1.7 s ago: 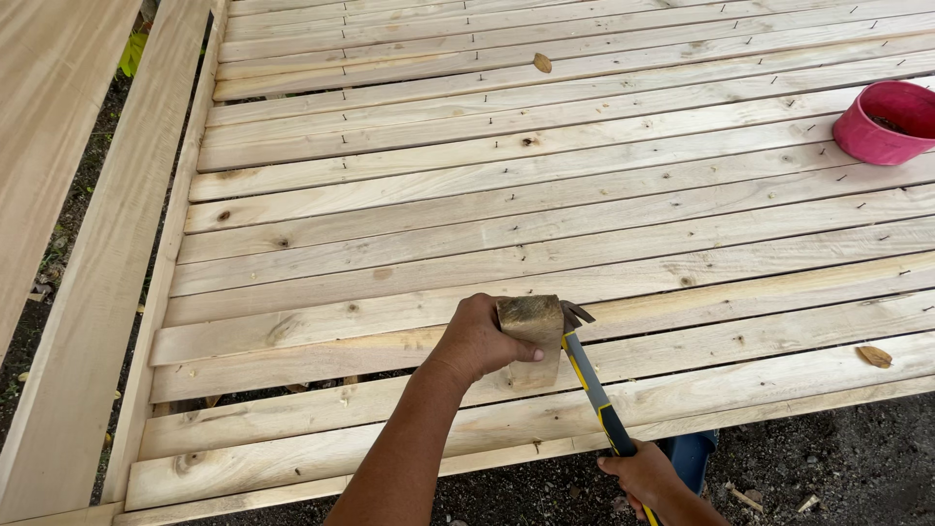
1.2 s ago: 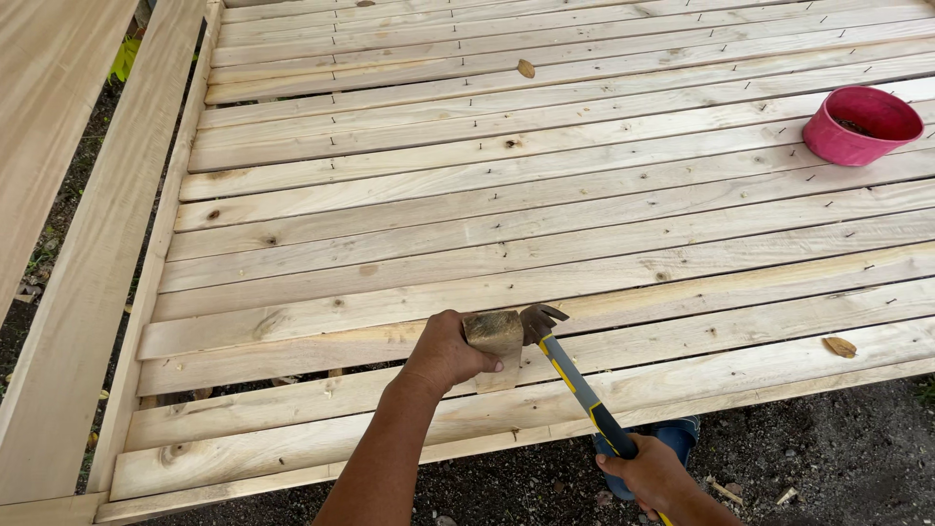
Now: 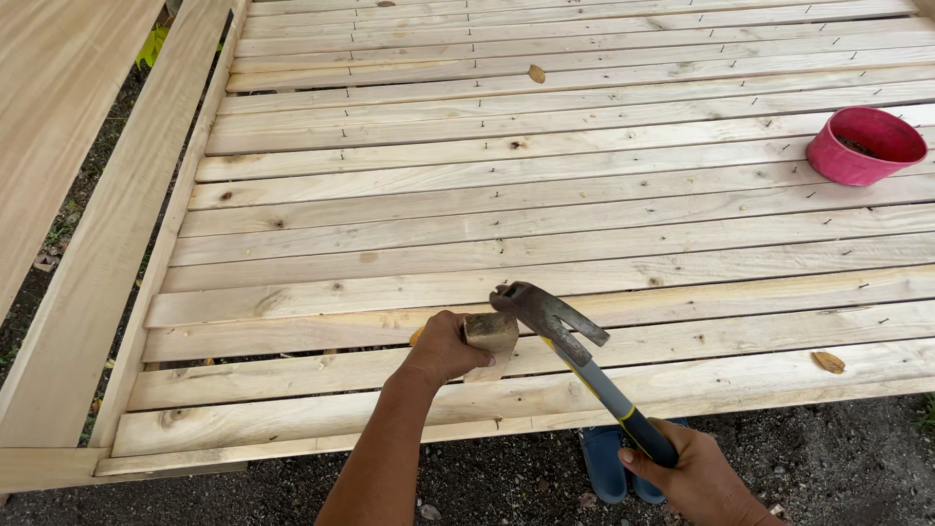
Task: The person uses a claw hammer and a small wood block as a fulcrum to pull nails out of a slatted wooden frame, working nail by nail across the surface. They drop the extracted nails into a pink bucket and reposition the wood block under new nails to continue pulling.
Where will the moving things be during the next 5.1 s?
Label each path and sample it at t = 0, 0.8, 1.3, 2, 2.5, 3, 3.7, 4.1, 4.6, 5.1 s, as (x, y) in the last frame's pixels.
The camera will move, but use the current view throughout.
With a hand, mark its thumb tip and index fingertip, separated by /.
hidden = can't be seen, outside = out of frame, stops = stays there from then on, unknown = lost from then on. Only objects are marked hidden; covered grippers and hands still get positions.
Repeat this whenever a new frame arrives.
claw hammer with grey, yellow and black handle: (602, 387) (625, 488) (633, 507) (670, 517) outside outside (657, 500) (633, 460) (643, 421) (659, 440)
wedge-shaped wood block: (489, 340) (523, 413) (537, 425) (557, 440) (560, 481) (580, 500) (507, 418) (507, 374) (537, 362) (561, 368)
left hand: (494, 364)/(486, 340) (514, 426)/(504, 394) (528, 449)/(516, 409) (546, 454)/(535, 417) (546, 506)/(540, 468) (575, 523)/(564, 479) (512, 436)/(502, 396) (513, 396)/(508, 358) (545, 385)/(537, 349) (567, 386)/(562, 356)
right hand: (625, 453)/(636, 445) (689, 517)/(681, 507) (704, 517)/(690, 501) (738, 524)/(716, 501) outside outside outside outside (655, 510)/(670, 514) outside

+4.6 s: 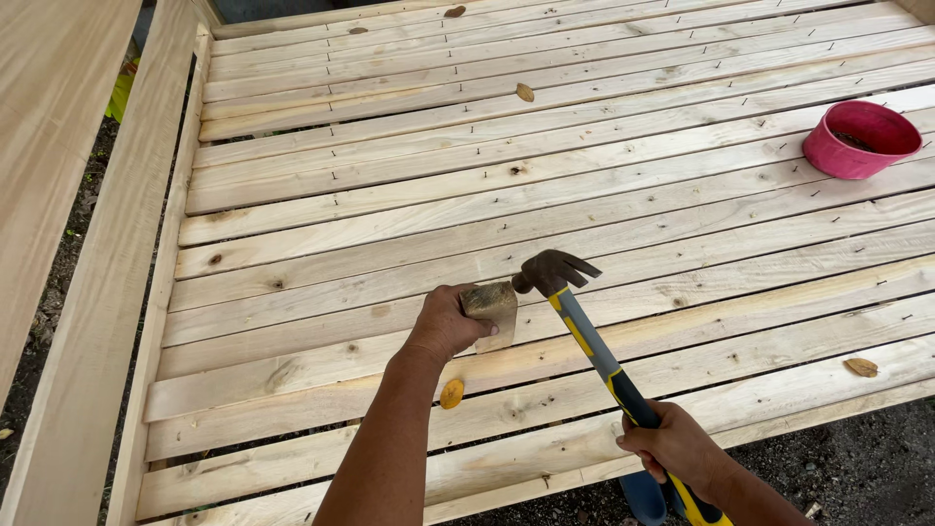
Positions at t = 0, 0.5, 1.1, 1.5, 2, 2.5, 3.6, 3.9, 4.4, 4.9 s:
claw hammer with grey, yellow and black handle: (600, 358) (610, 365) (636, 324) (628, 337) (604, 341) (597, 350) (630, 266) (618, 343) (623, 340) (639, 368)
wedge-shaped wood block: (491, 313) (515, 316) (522, 305) (520, 305) (499, 311) (485, 323) (492, 325) (506, 342) (517, 341) (516, 353)
left hand: (500, 332)/(491, 301) (522, 331)/(516, 305) (526, 323)/(520, 301) (524, 323)/(517, 304) (500, 327)/(496, 309) (494, 336)/(488, 318) (504, 344)/(475, 323) (516, 353)/(493, 327) (529, 352)/(509, 333) (528, 367)/(505, 348)
right hand: (619, 438)/(633, 440) (647, 457)/(663, 450) (660, 428)/(674, 422) (670, 427)/(692, 420) (656, 421)/(671, 407) (645, 414)/(653, 412) (640, 318)/(650, 300) (642, 382)/(651, 364) (647, 380)/(661, 365) (654, 407)/(672, 392)

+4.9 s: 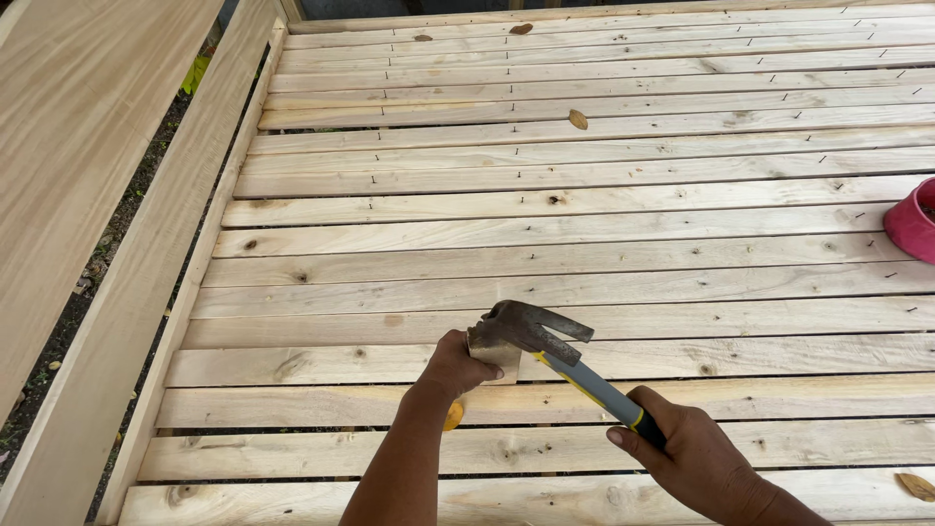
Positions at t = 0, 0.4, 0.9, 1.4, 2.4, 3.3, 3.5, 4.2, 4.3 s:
claw hammer with grey, yellow and black handle: (599, 390) (596, 432) (584, 428) (564, 408) (568, 422) (569, 419) (571, 388) (586, 364) (590, 386)
wedge-shaped wood block: (495, 358) (461, 367) (446, 367) (448, 356) (467, 352) (473, 312) (473, 309) (479, 296) (478, 295)
left hand: (503, 372)/(487, 351) (468, 389)/(452, 364) (462, 390)/(455, 357) (458, 375)/(447, 352) (498, 356)/(460, 314) (502, 323)/(471, 286) (501, 321)/(472, 284) (503, 307)/(476, 272) (505, 306)/(476, 271)
right hand: (603, 430)/(628, 420) (599, 472)/(620, 472) (580, 479)/(597, 462) (557, 453)/(574, 456) (563, 462)/(584, 460) (568, 459)/(590, 464) (567, 428)/(588, 434) (578, 409)/(593, 413) (580, 420)/(597, 406)

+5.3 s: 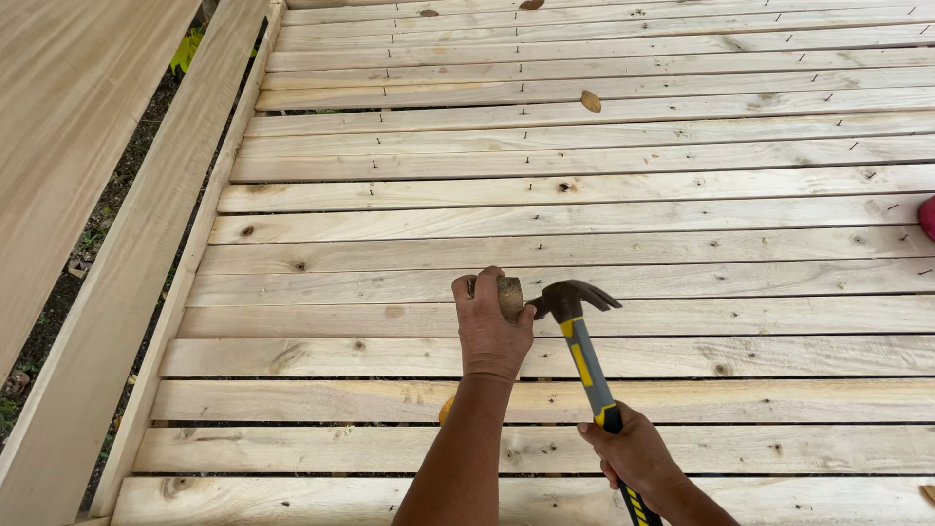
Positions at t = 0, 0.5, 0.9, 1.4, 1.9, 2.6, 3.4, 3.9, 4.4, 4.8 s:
claw hammer with grey, yellow and black handle: (593, 380) (586, 403) (615, 380) (634, 345) (633, 357) (623, 388) (611, 401) (612, 400) (551, 370) (576, 317)
wedge-shaped wood block: (504, 300) (508, 292) (511, 283) (515, 279) (517, 273) (446, 316) (455, 286) (448, 289) (439, 277) (451, 267)
left hand: (531, 311)/(501, 272) (534, 304)/(504, 265) (538, 295)/(509, 257) (541, 290)/(511, 252) (545, 284)/(513, 247) (439, 283)/(389, 287) (445, 246)/(400, 255) (447, 259)/(396, 260) (452, 257)/(396, 255) (490, 262)/(422, 246)
right hand: (581, 425)/(599, 435) (598, 451)/(610, 439) (625, 422)/(634, 403) (619, 382)/(635, 383) (630, 403)/(641, 395) (630, 434)/(639, 433) (621, 449)/(627, 437) (608, 450)/(626, 453) (526, 414)/(541, 419) (556, 362)/(574, 370)

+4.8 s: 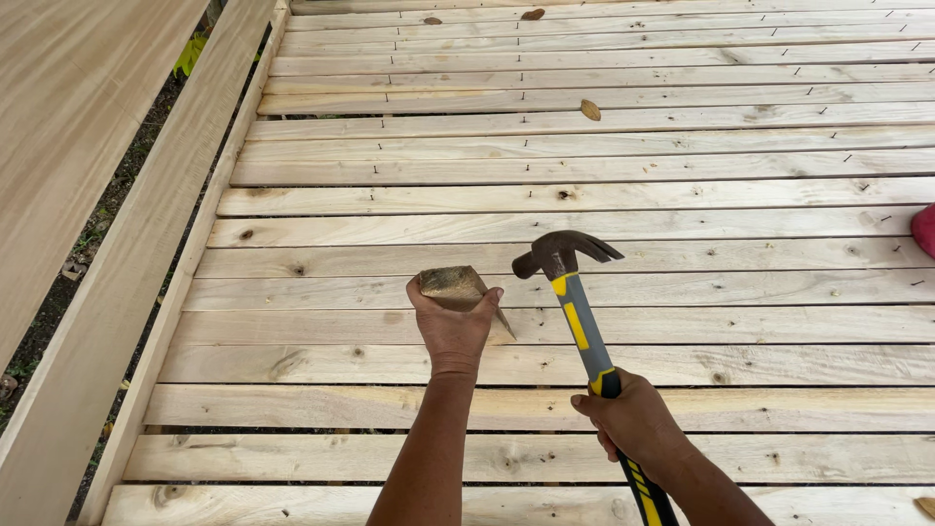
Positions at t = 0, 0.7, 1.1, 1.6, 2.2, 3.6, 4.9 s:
claw hammer with grey, yellow and black handle: (593, 351) (580, 295) (602, 315) (612, 309) (633, 275) (633, 375) (627, 386)
wedge-shaped wood block: (460, 295) (477, 290) (486, 291) (490, 297) (494, 296) (506, 298) (502, 303)
left hand: (502, 291)/(430, 272) (517, 289)/(452, 271) (525, 294)/(464, 275) (528, 299)/(468, 281) (534, 298)/(474, 279) (516, 289)/(515, 305) (544, 303)/(452, 298)
right hand: (572, 399)/(592, 408) (585, 367)/(594, 342) (607, 371)/(625, 364) (613, 373)/(633, 365) (629, 348)/(647, 346) (619, 419)/(630, 425) (612, 451)/(631, 457)

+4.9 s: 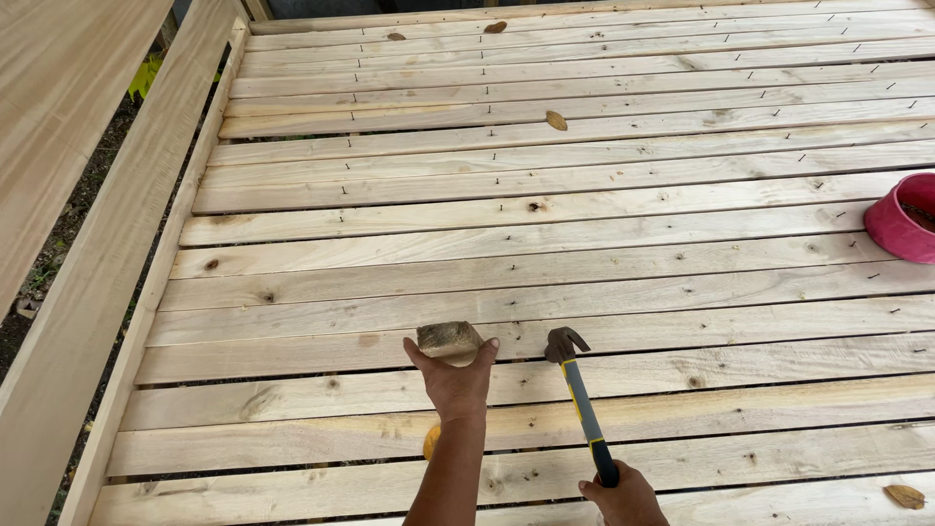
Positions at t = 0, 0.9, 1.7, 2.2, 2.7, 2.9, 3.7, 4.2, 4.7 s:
claw hammer with grey, yellow and black handle: (586, 412) (573, 406) (562, 401) (571, 382) (569, 362) (617, 317) (559, 386) (571, 392) (570, 396)
wedge-shaped wood block: (451, 343) (447, 290) (443, 288) (443, 282) (442, 283) (442, 284) (442, 286) (442, 307) (482, 330)
left hand: (493, 341)/(400, 341) (483, 298)/(433, 293) (479, 296)/(432, 290) (479, 292)/(434, 286) (477, 292)/(432, 287) (478, 293)/(432, 288) (479, 296)/(433, 291) (479, 312)/(426, 309) (509, 341)/(477, 324)
right hand: (573, 480)/(593, 484) (560, 457)/(575, 463) (550, 455)/(566, 467) (557, 436)/(571, 451) (555, 411)/(568, 426) (572, 379)/(581, 390) (568, 439)/(580, 438) (580, 446)/(595, 452) (572, 458)/(586, 463)

